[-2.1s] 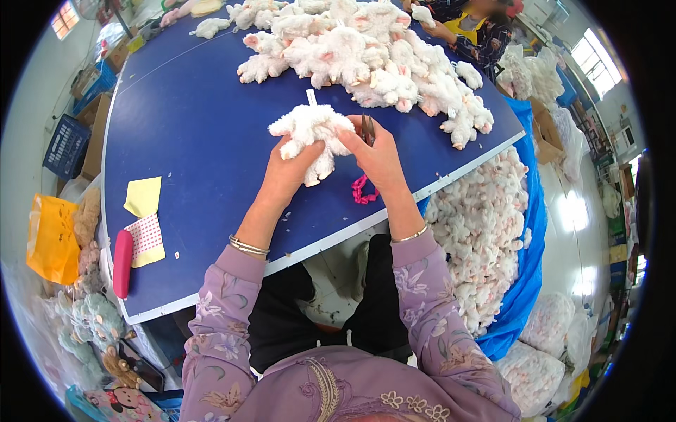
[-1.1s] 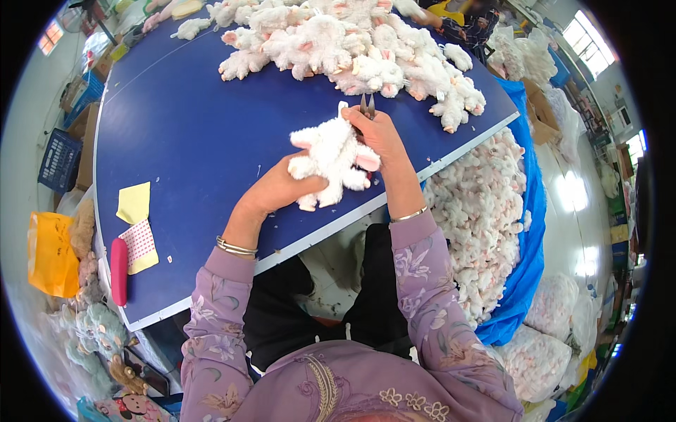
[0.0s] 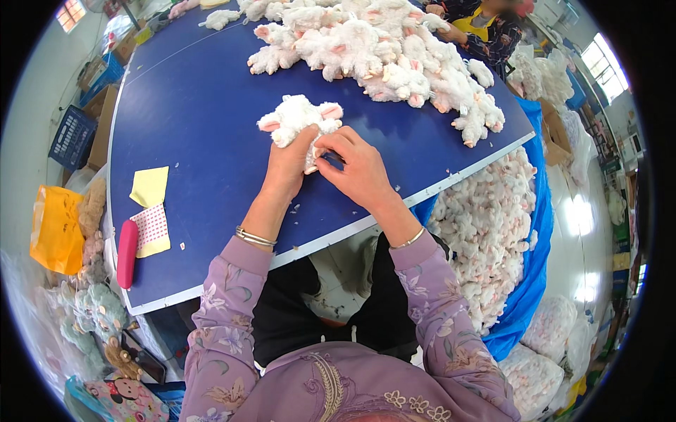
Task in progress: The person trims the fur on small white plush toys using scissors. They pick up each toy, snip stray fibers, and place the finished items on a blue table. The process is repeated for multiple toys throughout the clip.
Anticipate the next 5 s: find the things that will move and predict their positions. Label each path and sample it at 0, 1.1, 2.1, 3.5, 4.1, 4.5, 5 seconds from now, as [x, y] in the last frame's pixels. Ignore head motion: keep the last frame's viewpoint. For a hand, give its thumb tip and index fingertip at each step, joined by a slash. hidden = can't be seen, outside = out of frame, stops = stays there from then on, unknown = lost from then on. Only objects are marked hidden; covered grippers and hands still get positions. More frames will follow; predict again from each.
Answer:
thread snips with pink cord: [333, 158] [350, 142] [501, 111] [391, 114] [374, 128] [371, 131] [363, 130]
small white plush toy: [405, 82] [405, 82] [405, 82] [322, 118] [320, 105] [308, 112] [301, 111]
left hand: [314, 127]/[318, 116] [313, 122]/[308, 114] [299, 113]/[320, 120] [308, 125]/[304, 106] [320, 124]/[323, 109] [307, 119]/[311, 111] [300, 116]/[304, 109]
right hand: [322, 159]/[325, 146] [334, 152]/[347, 151] [519, 94]/[492, 67] [369, 111]/[366, 121] [346, 132]/[351, 117] [343, 126]/[352, 130] [331, 134]/[340, 131]

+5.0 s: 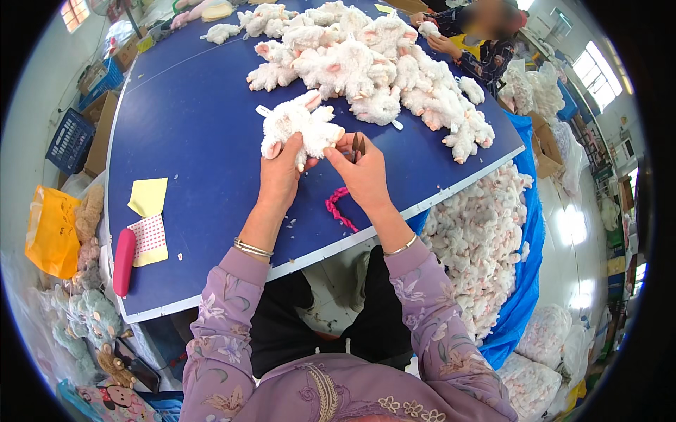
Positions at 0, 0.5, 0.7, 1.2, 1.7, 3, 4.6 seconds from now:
thread snips with pink cord: [357, 148] [368, 143] [387, 129] [374, 141] [384, 155] [415, 145] [425, 167]
small white plush toy: [299, 129] [312, 136] [332, 123] hidden hidden hidden hidden
small white plush toy: hidden hidden hidden hidden hidden [369, 111] [375, 144]
small white plush toy: hidden hidden hidden hidden hidden [326, 140] [308, 132]
small white plush toy: hidden hidden hidden hidden hidden [300, 186] [274, 179]
left hand: [298, 134]/[302, 127] [314, 144]/[315, 141] [317, 144]/[317, 133] [273, 105]/[268, 100] [214, 39]/[199, 42] [317, 132]/[308, 113] [367, 146]/[368, 138]
right hand: [327, 152]/[335, 149] [342, 137]/[351, 139] [363, 125]/[359, 127] [362, 136]/[364, 143] [366, 155]/[368, 158] [407, 139]/[400, 142] [404, 166]/[410, 159]

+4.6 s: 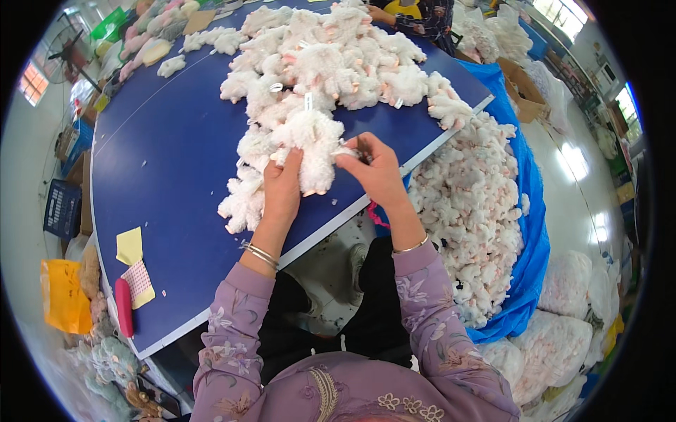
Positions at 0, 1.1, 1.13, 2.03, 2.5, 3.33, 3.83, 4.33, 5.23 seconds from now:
thread snips with pink cord: [363, 153] [455, 122] [455, 122] [355, 132] [367, 124] [340, 143] [360, 129] [325, 147] hidden
small white plush toy: [448, 105] [438, 116] [432, 119] [296, 140] [298, 144] [294, 132] [297, 138] [284, 137] [303, 139]
left hand: [298, 149]/[300, 140] [305, 151]/[321, 153] [306, 152]/[323, 154] [282, 139]/[284, 139] [286, 149]/[272, 123] [278, 136]/[281, 123] [274, 138]/[283, 128] [266, 137]/[274, 127] [283, 140]/[290, 129]
right hand: [339, 159]/[346, 149] [441, 125]/[448, 123] [438, 126]/[445, 122] [332, 138]/[332, 143] [346, 127]/[347, 133] [315, 153]/[326, 133] [337, 132]/[336, 138] [320, 148]/[333, 154] [350, 124]/[346, 135]

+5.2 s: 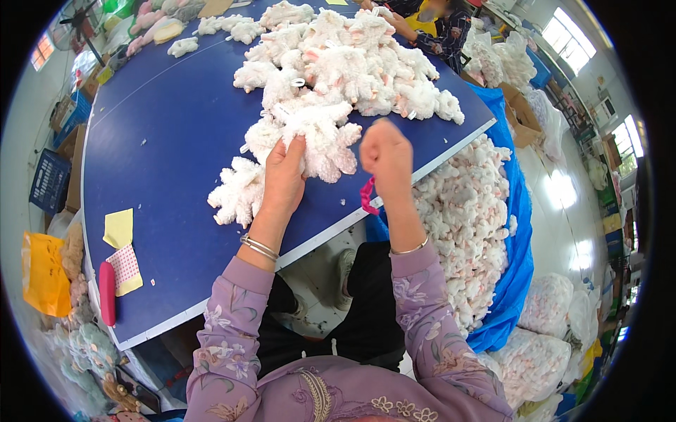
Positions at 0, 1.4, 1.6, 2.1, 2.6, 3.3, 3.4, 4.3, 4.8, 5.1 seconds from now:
thread snips with pink cord: hidden [342, 134] [340, 127] [370, 144] [367, 129] [311, 155] [305, 160] [351, 124] [369, 127] [326, 144]
small white plush toy: [262, 138] [324, 191] [327, 180] [325, 147] [318, 152] hidden hidden hidden hidden hidden
small white plush toy: [237, 192] [237, 192] [237, 192] [237, 192] [237, 192] [265, 181] [268, 176] [302, 153] [274, 150] [253, 142]
left hand: [300, 135]/[307, 126] [300, 142]/[311, 139] [328, 168]/[322, 152] [312, 150]/[314, 131] [296, 134]/[310, 134] [269, 144]/[261, 137] [262, 138]/[251, 136] [281, 143]/[286, 136] [284, 145]/[286, 130] [263, 132]/[268, 115]
right hand: [371, 129]/[364, 139] [318, 143]/[322, 140] [320, 127]/[322, 126] [368, 124]/[349, 140] [358, 128]/[350, 137] [295, 162]/[297, 164] [285, 170]/[287, 163] [330, 128]/[322, 121] [360, 113]/[342, 118] [300, 150]/[302, 142]

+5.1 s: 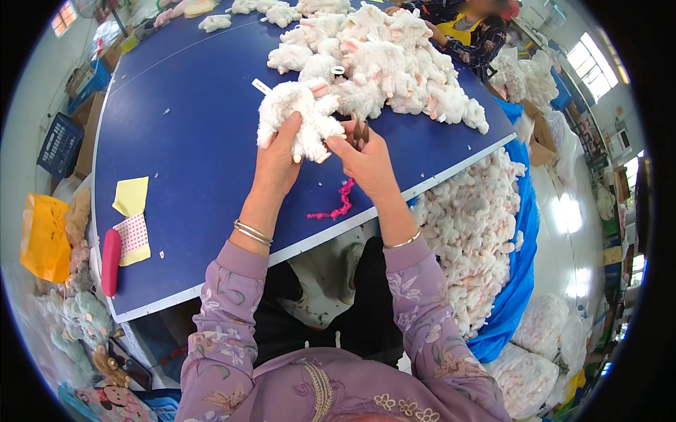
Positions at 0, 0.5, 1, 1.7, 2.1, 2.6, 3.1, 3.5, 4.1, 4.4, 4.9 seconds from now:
thread snips with pink cord: [360, 134] [361, 133] [342, 158] [355, 131] [360, 120] [358, 143] [342, 143] [377, 126] [337, 151] [360, 135] [370, 134]
small white plush toy: hidden hidden [356, 98] [356, 98] [343, 100] [315, 121] [296, 117] [281, 113] [279, 116] [289, 115] [308, 109]
left hand: [300, 113]/[305, 97] [289, 115]/[295, 104] [289, 114]/[293, 107] [301, 114]/[311, 119] [313, 123]/[315, 127] [323, 131]/[328, 138] [318, 132]/[316, 124] [309, 121]/[309, 112] [302, 116]/[305, 111] [307, 117]/[315, 113] [298, 113]/[309, 108]
right hand: [334, 136]/[336, 129] [335, 135]/[336, 141] [324, 155]/[329, 143] [443, 97]/[424, 88] [352, 123]/[363, 115] [341, 156]/[346, 147] [327, 139]/[333, 136] [360, 118]/[346, 130] [313, 151]/[319, 139] [329, 135]/[338, 123] [345, 135]/[354, 125]

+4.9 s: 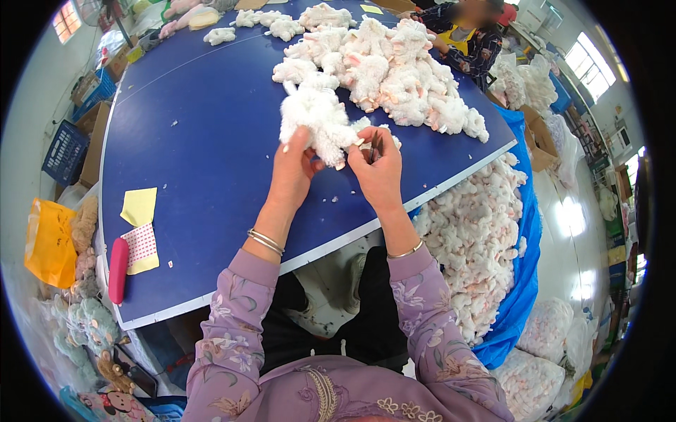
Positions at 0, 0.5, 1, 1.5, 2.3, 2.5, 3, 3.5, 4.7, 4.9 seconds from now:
thread snips with pink cord: [375, 147] [388, 149] [338, 149] [355, 147] [382, 143] [381, 143] [357, 162] [354, 155] [391, 139] [391, 138]
small white plush toy: [316, 123] [316, 129] [312, 130] [309, 129] [319, 132] [322, 133] [317, 130] [321, 132] [362, 169] [358, 160]
left hand: [305, 126]/[315, 122] [319, 134]/[317, 126] [320, 132]/[316, 120] [310, 128]/[312, 118] [306, 129]/[313, 121] [306, 130]/[313, 124] [296, 129]/[304, 124] [306, 133]/[315, 128] [364, 182]/[359, 155] [350, 168]/[346, 153]
right hand: [350, 148]/[359, 138] [368, 142]/[372, 139] [336, 154]/[338, 164] [385, 135]/[370, 150] [362, 145]/[358, 148] [365, 144]/[358, 151] [343, 162]/[354, 165] [344, 156]/[354, 162] [370, 139]/[371, 145] [374, 136]/[367, 144]

